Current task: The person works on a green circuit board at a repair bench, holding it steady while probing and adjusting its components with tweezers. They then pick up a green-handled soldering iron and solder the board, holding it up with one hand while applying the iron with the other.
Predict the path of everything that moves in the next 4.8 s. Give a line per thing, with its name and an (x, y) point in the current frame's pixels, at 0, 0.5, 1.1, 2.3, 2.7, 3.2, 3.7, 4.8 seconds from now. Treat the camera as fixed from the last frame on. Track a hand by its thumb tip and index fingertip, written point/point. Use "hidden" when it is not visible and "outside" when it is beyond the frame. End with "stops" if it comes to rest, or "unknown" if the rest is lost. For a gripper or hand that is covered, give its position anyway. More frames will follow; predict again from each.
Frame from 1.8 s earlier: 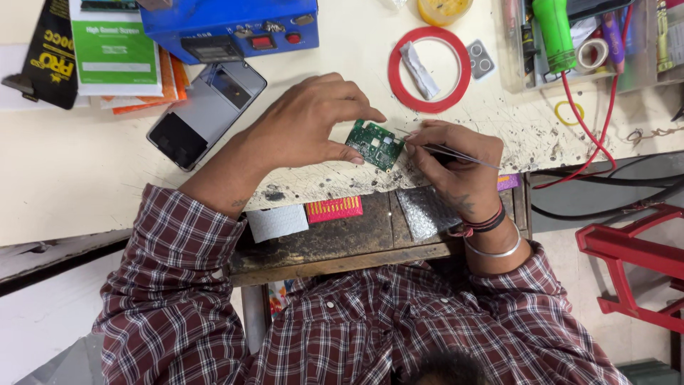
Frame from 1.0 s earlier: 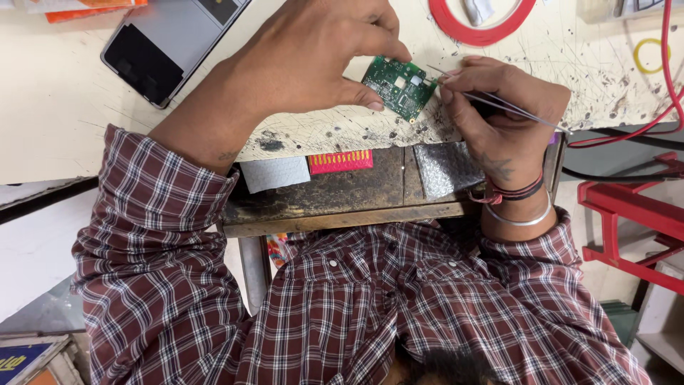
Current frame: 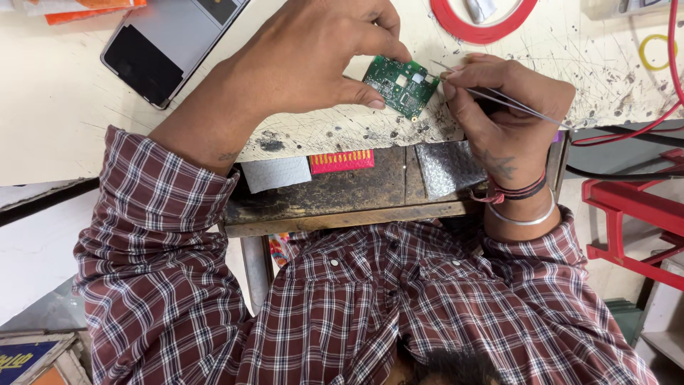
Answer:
green circuit board: (401, 86) (402, 86) (400, 86) (400, 87) (400, 86) (408, 78) (409, 66) (418, 52)
metal tweezers: (502, 97) (504, 97) (503, 99) (505, 100) (504, 99) (505, 88) (508, 74) (525, 48)
left hand: (379, 109)/(401, 56) (381, 108)/(402, 56) (380, 108)/(401, 56) (380, 108)/(400, 57) (381, 109)/(400, 57) (384, 100)/(408, 55) (387, 91)/(413, 46) (398, 77)/(423, 34)
right hand: (449, 83)/(453, 76) (452, 81)/(455, 76) (450, 82)/(455, 78) (451, 81)/(455, 77) (449, 81)/(454, 77) (455, 76)/(464, 74) (456, 66)/(464, 56) (474, 49)/(481, 40)

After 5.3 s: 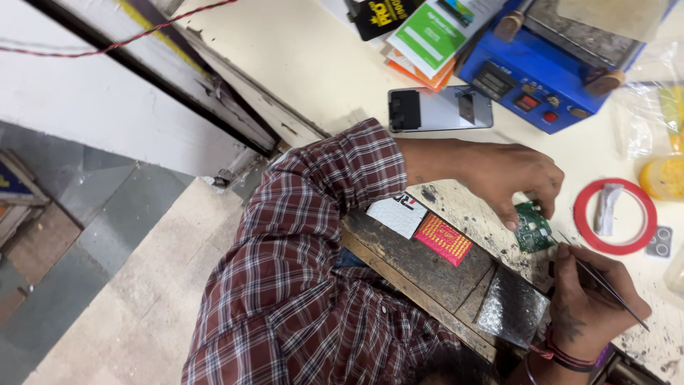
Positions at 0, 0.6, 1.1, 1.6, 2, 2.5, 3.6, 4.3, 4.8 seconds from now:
green circuit board: (532, 227) (527, 226) (530, 228) (526, 227) (518, 228) stops
metal tweezers: (603, 281) (597, 278) (599, 282) (593, 277) (579, 280) stops
left hand: (506, 231)/(546, 219) (501, 230)/(540, 216) (499, 233)/(542, 218) (491, 229)/(543, 216) (482, 233)/(540, 217) stops
right hand: (564, 253)/(571, 253) (559, 248)/(567, 251) (560, 249)/(567, 251) (557, 248)/(562, 250) (546, 254)/(553, 251) (538, 255)/(546, 250) stops

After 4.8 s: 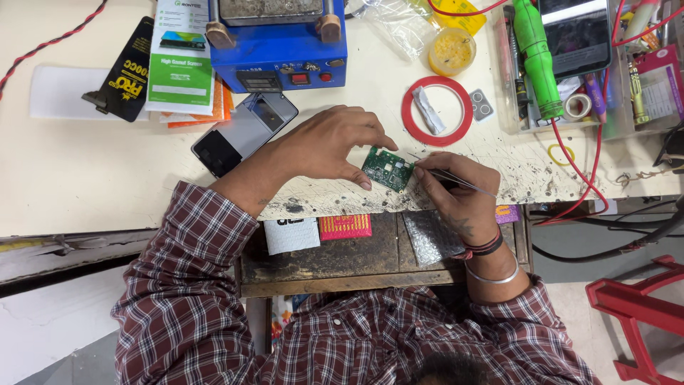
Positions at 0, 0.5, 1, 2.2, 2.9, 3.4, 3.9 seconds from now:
metal tweezers: (453, 176) (458, 180) (518, 118) (489, 117) stops
green-handled soldering iron with black cord: hidden hidden hidden hidden hidden outside (555, 352)
right hand: (420, 172)/(422, 164) (422, 171)/(425, 164) (486, 151)/(507, 125) outside unknown

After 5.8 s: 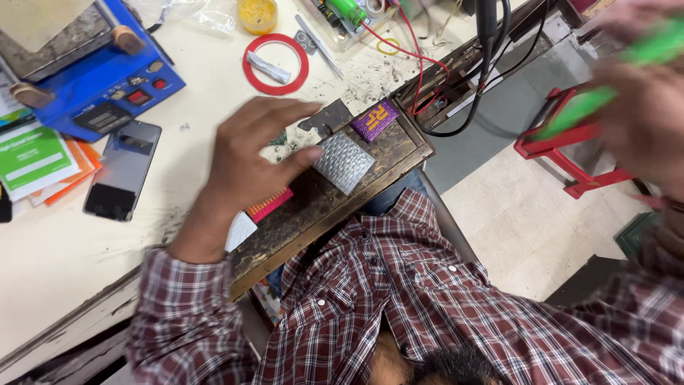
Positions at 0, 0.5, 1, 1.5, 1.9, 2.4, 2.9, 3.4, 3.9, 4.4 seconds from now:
green-handled soldering iron with black cord: (631, 70) (259, 175) (188, 245) (154, 266) (125, 246) (115, 229) (107, 237) (103, 234) (114, 218) (111, 233)
left hand: (320, 152)/(312, 109) (288, 202)/(247, 145) (223, 236)/(203, 225) (175, 252)/(159, 243) (136, 235)/(131, 222) (145, 208)/(129, 197) (130, 216)/(133, 211) (120, 216)/(132, 215) (137, 197)/(128, 188) (131, 211)/(140, 211)
right hand: (555, 97)/(529, 85) (296, 188)/(263, 195) (345, 115)/(328, 84) (370, 43)/(359, 41) (354, 40)/(351, 36) (349, 38)/(344, 36) (354, 37)/(356, 29) (358, 30)/(354, 28) (358, 30)/(353, 26) (362, 37)/(358, 29)

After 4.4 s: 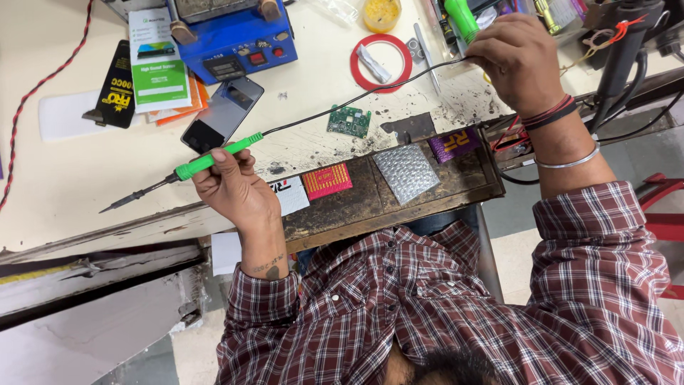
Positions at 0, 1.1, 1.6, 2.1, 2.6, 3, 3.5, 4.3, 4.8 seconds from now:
green-handled soldering iron with black cord: (195, 167) (263, 194) (339, 185) (379, 167) (495, 114) (485, 113) (457, 131) (455, 120) (450, 129)
left hand: (217, 154)/(222, 157) (286, 184)/(286, 184) (365, 190)/(358, 187) (393, 185)/(395, 179) (361, 154)/(355, 113) (350, 144)/(355, 104) (347, 135)/(351, 94) (346, 131)/(351, 86) (348, 133)/(352, 95)
right hand: (472, 60)/(471, 52) (346, 210)/(336, 169) (373, 211)/(358, 179) (396, 192)/(387, 167) (510, 122)/(511, 106) (490, 118)/(499, 100) (456, 128)/(462, 118) (455, 119)/(464, 107) (442, 126)/(452, 116)

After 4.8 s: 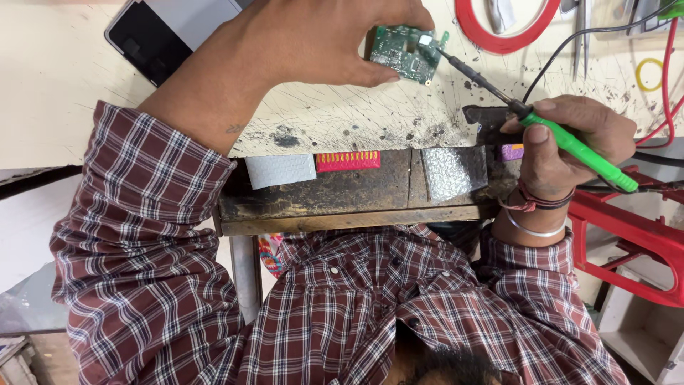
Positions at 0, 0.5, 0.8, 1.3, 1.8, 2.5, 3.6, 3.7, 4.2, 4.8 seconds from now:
green circuit board: (407, 53) (407, 46) (403, 47) (407, 49) (407, 39) stops
green-handled soldering iron with black cord: (540, 125) (538, 119) (525, 119) (516, 124) (512, 125) (508, 130) stops
left hand: (392, 78)/(423, 21) (383, 72)/(420, 3) (378, 67)/(415, 4) (377, 64)/(414, 10) (374, 59)/outside (370, 53)/outside stops
right hand: (535, 121)/(548, 104) (526, 116)/(539, 98) (511, 115)/(527, 103) (502, 122)/(516, 107) (500, 121)/(514, 109) (492, 125)/(505, 111) (489, 115)/(504, 108) stops

